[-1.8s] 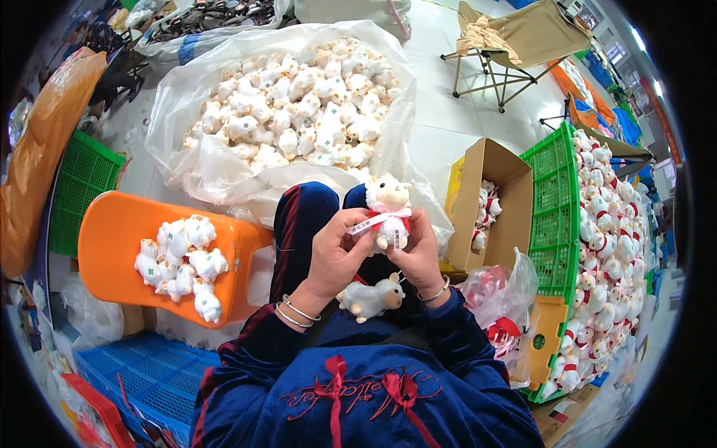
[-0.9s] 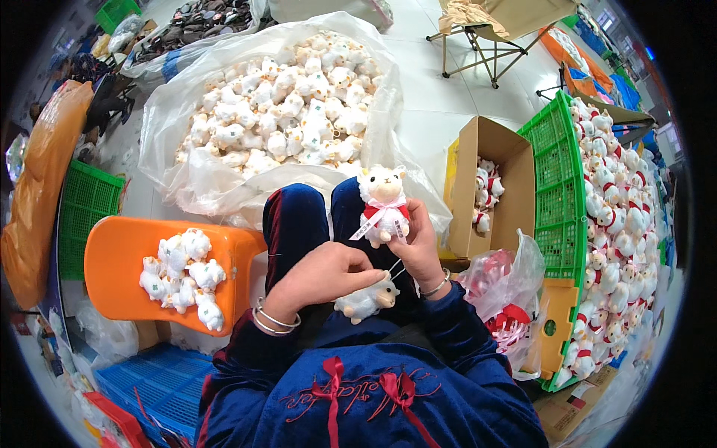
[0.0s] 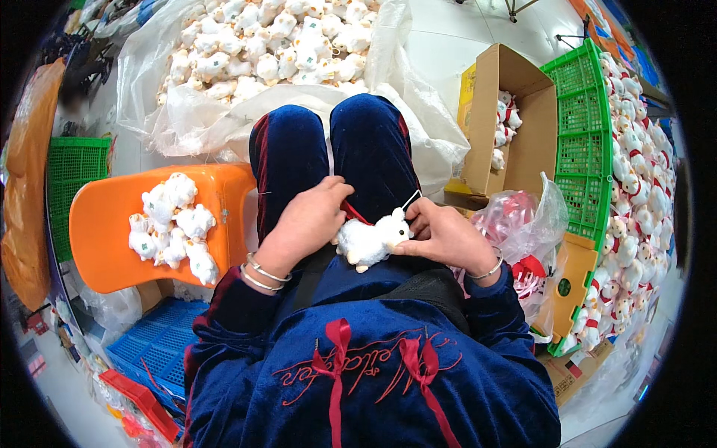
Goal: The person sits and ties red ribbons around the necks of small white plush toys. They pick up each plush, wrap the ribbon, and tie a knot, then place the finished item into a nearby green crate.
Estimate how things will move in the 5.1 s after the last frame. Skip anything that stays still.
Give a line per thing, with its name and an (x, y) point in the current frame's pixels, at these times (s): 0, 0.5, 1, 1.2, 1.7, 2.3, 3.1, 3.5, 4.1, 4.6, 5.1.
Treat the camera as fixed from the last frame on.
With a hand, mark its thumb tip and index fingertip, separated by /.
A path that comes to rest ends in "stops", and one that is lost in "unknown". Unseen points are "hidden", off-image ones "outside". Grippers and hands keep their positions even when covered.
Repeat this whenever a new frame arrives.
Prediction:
white plush lamb with hanging loop: (372, 240) (376, 233) (371, 239) (347, 241) (329, 242) (338, 223) (350, 229) (354, 229) (357, 228) (353, 231) (350, 223)
small red cape with ribbon ties: (353, 212) (345, 200) (311, 191) (300, 180) (303, 168) (347, 201) hidden hidden hidden (372, 221) (378, 213)
left hand: (343, 209)/(348, 194) (339, 193)/(339, 198) (298, 180)/(305, 185) (285, 176)/(287, 173) (296, 181)/(293, 177) (324, 237)/(324, 208) (353, 234)/(358, 221) (353, 232)/(365, 218) (352, 239)/(355, 224) (355, 241)/(353, 221) (354, 227)/(353, 218)
right hand: (396, 245)/(412, 220) (400, 239)/(396, 201) (403, 259)/(391, 211) (381, 261)/(369, 216) (364, 262)/(351, 204) (347, 248)/(344, 198) (368, 232)/(363, 215) (373, 220)/(368, 211) (373, 223)/(372, 213) (369, 228)/(374, 219) (405, 197)/(413, 189)

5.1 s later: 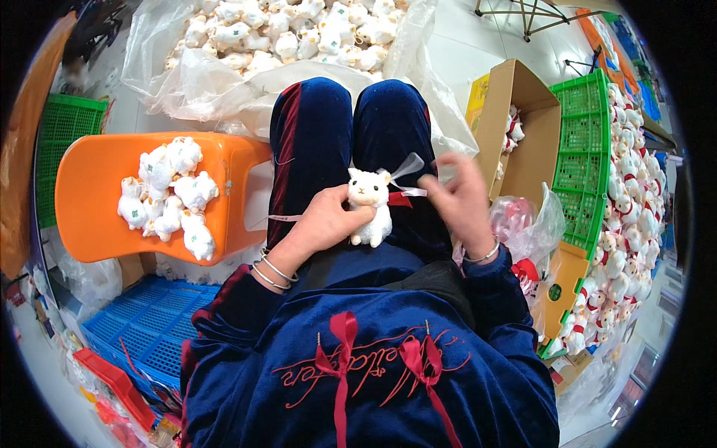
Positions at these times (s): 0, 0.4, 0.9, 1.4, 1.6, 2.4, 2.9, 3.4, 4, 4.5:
white plush lamb with hanging loop: (370, 206) (382, 207) (386, 209) (378, 203) (381, 203) (389, 204) (397, 209) (404, 209) stops
small red cape with ribbon ties: (398, 199) (406, 194) (414, 204) (404, 203) (403, 201) (392, 202) (400, 199) (410, 194) (408, 193) (412, 201)
left hand: (373, 211)/(368, 202) (382, 209)/(381, 205) (390, 210)/(390, 194) (387, 198)/(378, 187) (381, 205)/(373, 210) (384, 209)/(380, 204) (402, 204)/(401, 199) (413, 203)/(413, 199) (411, 201)/(406, 201) (418, 202)/(409, 197)
right hand: (427, 187)/(434, 180) (409, 194)/(404, 198) (404, 203)/(405, 202) (392, 209)/(398, 196) (386, 217)/(398, 194) (402, 205)/(406, 201) (407, 208)/(412, 202) (415, 208)/(415, 201) (414, 194)/(415, 183) (424, 186)/(419, 182)

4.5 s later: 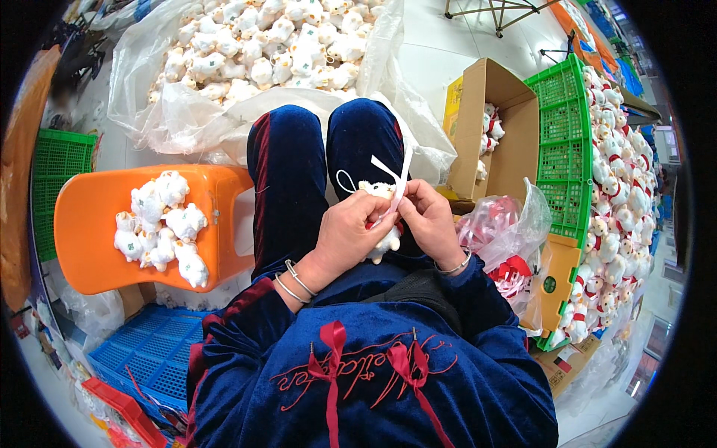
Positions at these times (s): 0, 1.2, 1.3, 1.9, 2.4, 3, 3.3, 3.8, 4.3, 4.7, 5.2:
small red cape with ribbon ties: (388, 214) (380, 215) (381, 215) (378, 218) (380, 226) (380, 225) (383, 224) (383, 230) (384, 229) (383, 224) (380, 221)
left hand: (393, 214)/(385, 211) (381, 211)/(381, 214) (381, 212)/(381, 214) (380, 225)/(383, 222) (375, 230)/(379, 225) (375, 229)/(377, 226) (374, 231)/(377, 225) (368, 236)/(368, 231) (369, 233)/(368, 231) (368, 230)/(370, 229) (372, 237)/(376, 229)
right hand: (398, 198)/(394, 195) (391, 231)/(391, 223) (391, 231)/(390, 223) (382, 222)/(380, 209) (389, 229)/(393, 222) (386, 228)/(383, 219) (390, 226)/(389, 226) (400, 211)/(405, 224) (398, 215)/(422, 228) (409, 200)/(422, 215) (382, 231)/(383, 213)

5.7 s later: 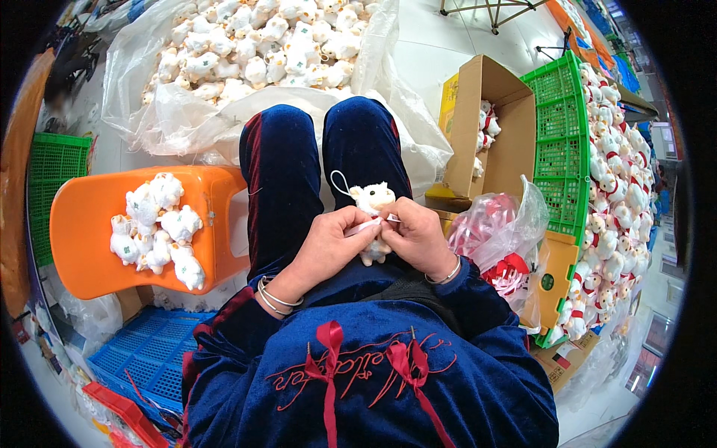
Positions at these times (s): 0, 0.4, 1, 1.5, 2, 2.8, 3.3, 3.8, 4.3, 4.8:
small red cape with ribbon ties: (378, 222) (378, 219) (376, 223) (379, 219) (380, 215) (384, 212) (388, 215) (391, 219) (389, 212) (389, 207)
left hand: (376, 227)/(376, 229) (374, 229)/(380, 227) (376, 231)/(374, 231) (376, 227)/(373, 222) (381, 225)/(382, 218) (384, 220)/(388, 212) (378, 220)/(379, 216) (378, 220)/(377, 219) (382, 219)/(383, 215) (386, 218)/(386, 214)
right hand: (381, 227)/(379, 211) (386, 222)/(385, 213) (382, 230)/(389, 226) (388, 222)/(390, 224) (389, 216)/(389, 218) (392, 215)/(387, 215) (397, 215)/(396, 221) (400, 212)/(399, 224) (398, 212)/(389, 204) (395, 207)/(390, 208)

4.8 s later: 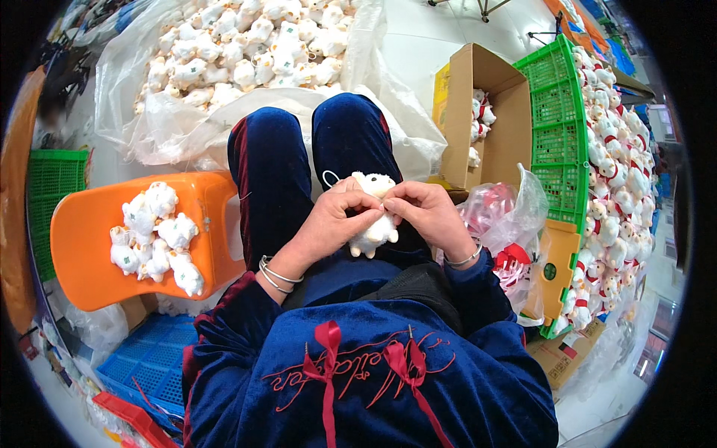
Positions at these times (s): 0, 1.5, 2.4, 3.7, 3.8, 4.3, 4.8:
right hand: (387, 203)/(382, 205) (390, 210)/(388, 207) (389, 214)/(392, 206) (390, 215)/(394, 208) (390, 216)/(394, 208) (396, 217)/(394, 203) (399, 215)/(399, 205)

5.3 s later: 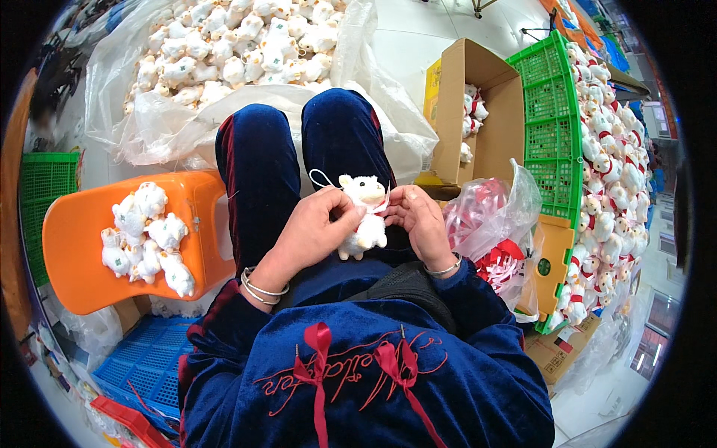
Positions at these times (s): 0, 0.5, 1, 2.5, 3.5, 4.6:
left hand: (360, 213)/(348, 218) (355, 225)/(341, 219) (345, 218)/(342, 214) (361, 217)/(353, 223) stops
right hand: (405, 193)/(388, 196) (381, 202)/(381, 206) (371, 255)/(372, 246) (369, 218)/(373, 223) (374, 218)/(371, 217) (379, 210)/(377, 218)

